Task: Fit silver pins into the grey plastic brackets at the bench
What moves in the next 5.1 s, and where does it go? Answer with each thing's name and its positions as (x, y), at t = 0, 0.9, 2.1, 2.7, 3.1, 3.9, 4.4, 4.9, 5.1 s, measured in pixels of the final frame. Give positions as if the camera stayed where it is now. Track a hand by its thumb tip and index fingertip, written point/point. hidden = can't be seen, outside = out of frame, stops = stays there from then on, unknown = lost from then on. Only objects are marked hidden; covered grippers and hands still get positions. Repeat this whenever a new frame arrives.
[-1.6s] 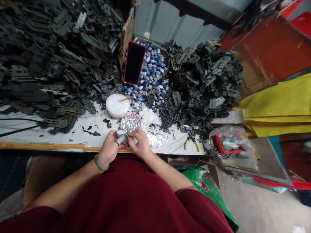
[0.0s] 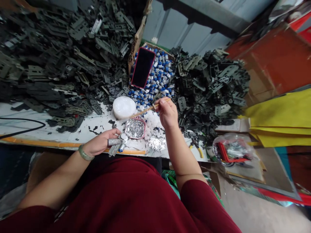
thin wooden stick: (146, 110) (140, 104) stops
grey plastic bracket: (117, 144) (121, 142) (130, 150) (131, 148) (133, 147) (130, 150) (134, 153) (133, 156) (133, 156)
flat grey plastic cover plate: hidden (166, 109) (131, 147) (132, 147) (133, 145) (130, 149) (134, 151) (134, 154) (133, 155)
left hand: (123, 140)/(122, 137) (128, 137)/(128, 136) (137, 150)/(136, 143) (138, 146)/(137, 142) (139, 150)/(136, 143) (135, 143)/(137, 147) (135, 152)/(135, 152) (134, 153)/(131, 154) (134, 155)/(132, 154)
right hand: (159, 98)/(155, 102) (165, 110)/(165, 103) (146, 137)/(147, 141) (147, 135)/(145, 134) (140, 137)/(138, 137) (164, 133)/(164, 135) (150, 136)/(148, 137) (136, 146)/(139, 149) (136, 148)/(138, 150)

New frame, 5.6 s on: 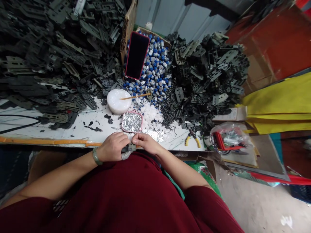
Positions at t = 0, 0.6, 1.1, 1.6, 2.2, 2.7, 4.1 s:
grey plastic bracket: (129, 149) (128, 140) (121, 133) (119, 141) (119, 137) (93, 139) hidden
flat grey plastic cover plate: (130, 148) (130, 138) (122, 132) (119, 141) (119, 137) (94, 138) hidden
left hand: (130, 148)/(129, 146) (128, 144)/(129, 138) (120, 127)/(122, 128) (123, 135)/(122, 136) (122, 134)/(120, 133) (100, 134)/(95, 137) (131, 131)/(128, 128)
right hand: (133, 140)/(135, 142) (128, 148)/(131, 143) (120, 135)/(126, 140) (121, 147)/(118, 141) (117, 149)/(116, 140) (118, 140)/(118, 133) (135, 125)/(133, 126)

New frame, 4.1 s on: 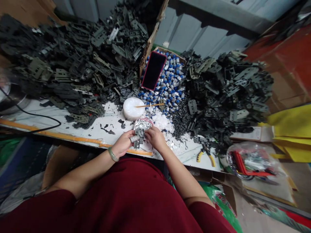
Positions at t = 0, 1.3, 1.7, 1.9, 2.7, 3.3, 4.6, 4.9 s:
grey plastic bracket: (138, 137) (136, 141) (135, 144) (137, 144) (138, 145) (140, 147) stops
left hand: (142, 138)/(139, 134) (140, 143)/(136, 138) (141, 144)/(137, 139) (142, 144)/(139, 139) (144, 147)/(140, 141) (146, 148)/(142, 142) stops
right hand: (145, 132)/(143, 133) (141, 136)/(139, 135) (151, 137)/(150, 137) (166, 140)/(165, 139) (143, 142)/(143, 143) (168, 135)/(168, 135) (169, 134)/(166, 129) (169, 134)/(167, 132)

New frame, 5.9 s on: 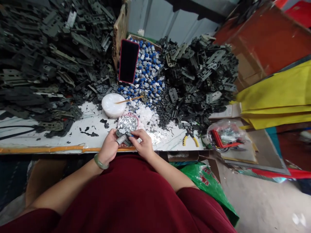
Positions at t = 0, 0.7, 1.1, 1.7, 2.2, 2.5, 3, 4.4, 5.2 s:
grey plastic bracket: (123, 137) (126, 141) (127, 143) (125, 143) (123, 144) (119, 144) (106, 128) (117, 138) (124, 144)
flat grey plastic cover plate: (144, 98) (144, 98) (144, 98) (144, 98) (144, 98) hidden hidden (153, 98) (126, 140)
small blue and white part: (130, 135) (130, 144) (132, 143) (129, 144) (127, 146) (124, 144) (112, 128) (123, 139) hidden
left hand: (128, 138)/(120, 134) (130, 141)/(126, 136) (132, 142)/(129, 138) (129, 143)/(128, 137) (127, 145)/(126, 138) (125, 143)/(122, 137) (110, 125)/(105, 122) (122, 134)/(122, 131) (129, 142)/(127, 137)
right hand: (130, 137)/(129, 134) (165, 131)/(163, 131) (167, 125)/(166, 127) (130, 137)/(130, 140) (127, 137)/(127, 132) (135, 100)/(133, 102) (143, 90)/(140, 95) (155, 104)/(154, 96) (127, 137)/(130, 132)

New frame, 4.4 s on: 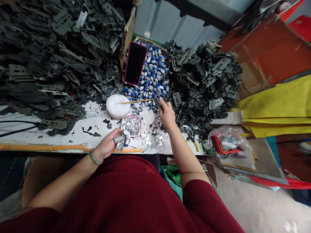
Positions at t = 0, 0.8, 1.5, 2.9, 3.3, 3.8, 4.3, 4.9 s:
grey plastic bracket: (121, 140) (128, 147) (128, 145) (127, 147) (127, 148) (126, 146) (127, 152) (127, 156)
flat grey plastic cover plate: (158, 102) (130, 142) (129, 144) (129, 146) (129, 147) (127, 146) (128, 150) (128, 154)
left hand: (126, 136)/(126, 133) (133, 145)/(131, 139) (134, 147)/(131, 139) (131, 144)/(133, 142) (132, 142)/(133, 141) (129, 140)/(131, 142) (128, 148)/(126, 148) (128, 154)/(126, 153)
right hand: (160, 107)/(158, 99) (131, 140)/(133, 135) (142, 136)/(143, 141) (141, 136)/(140, 137) (166, 131)/(164, 132) (132, 140)/(129, 138) (130, 143)/(132, 145) (128, 149)/(132, 149)

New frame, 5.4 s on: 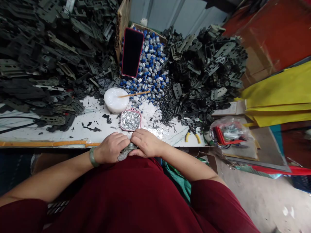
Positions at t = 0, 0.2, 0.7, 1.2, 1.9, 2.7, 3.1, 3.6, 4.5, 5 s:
grey plastic bracket: (126, 150) (127, 140) (121, 131) (118, 135) (79, 160) hidden hidden hidden hidden hidden
grey plastic bracket: hidden hidden (55, 120) (55, 120) (55, 120) (59, 123) (105, 140) (126, 138) (122, 138) (125, 135)
flat grey plastic cover plate: (128, 148) (128, 138) (123, 129) (118, 135) (79, 160) hidden hidden hidden hidden hidden
left hand: (129, 149)/(128, 148) (128, 144)/(128, 138) (121, 126)/(122, 127) (123, 130)/(121, 130) (79, 145)/(77, 146) (61, 128)/(52, 125) (109, 139)/(105, 137) (131, 137)/(126, 134) (127, 135)/(122, 133) (129, 135)/(122, 132)
right hand: (128, 155)/(132, 145) (127, 147)/(130, 142) (119, 135)/(124, 138) (115, 149)/(116, 138) (128, 129)/(128, 128) (136, 121)/(135, 122) (132, 126)/(133, 127) (132, 128)/(132, 130) (127, 130)/(124, 130) (128, 129)/(128, 129)

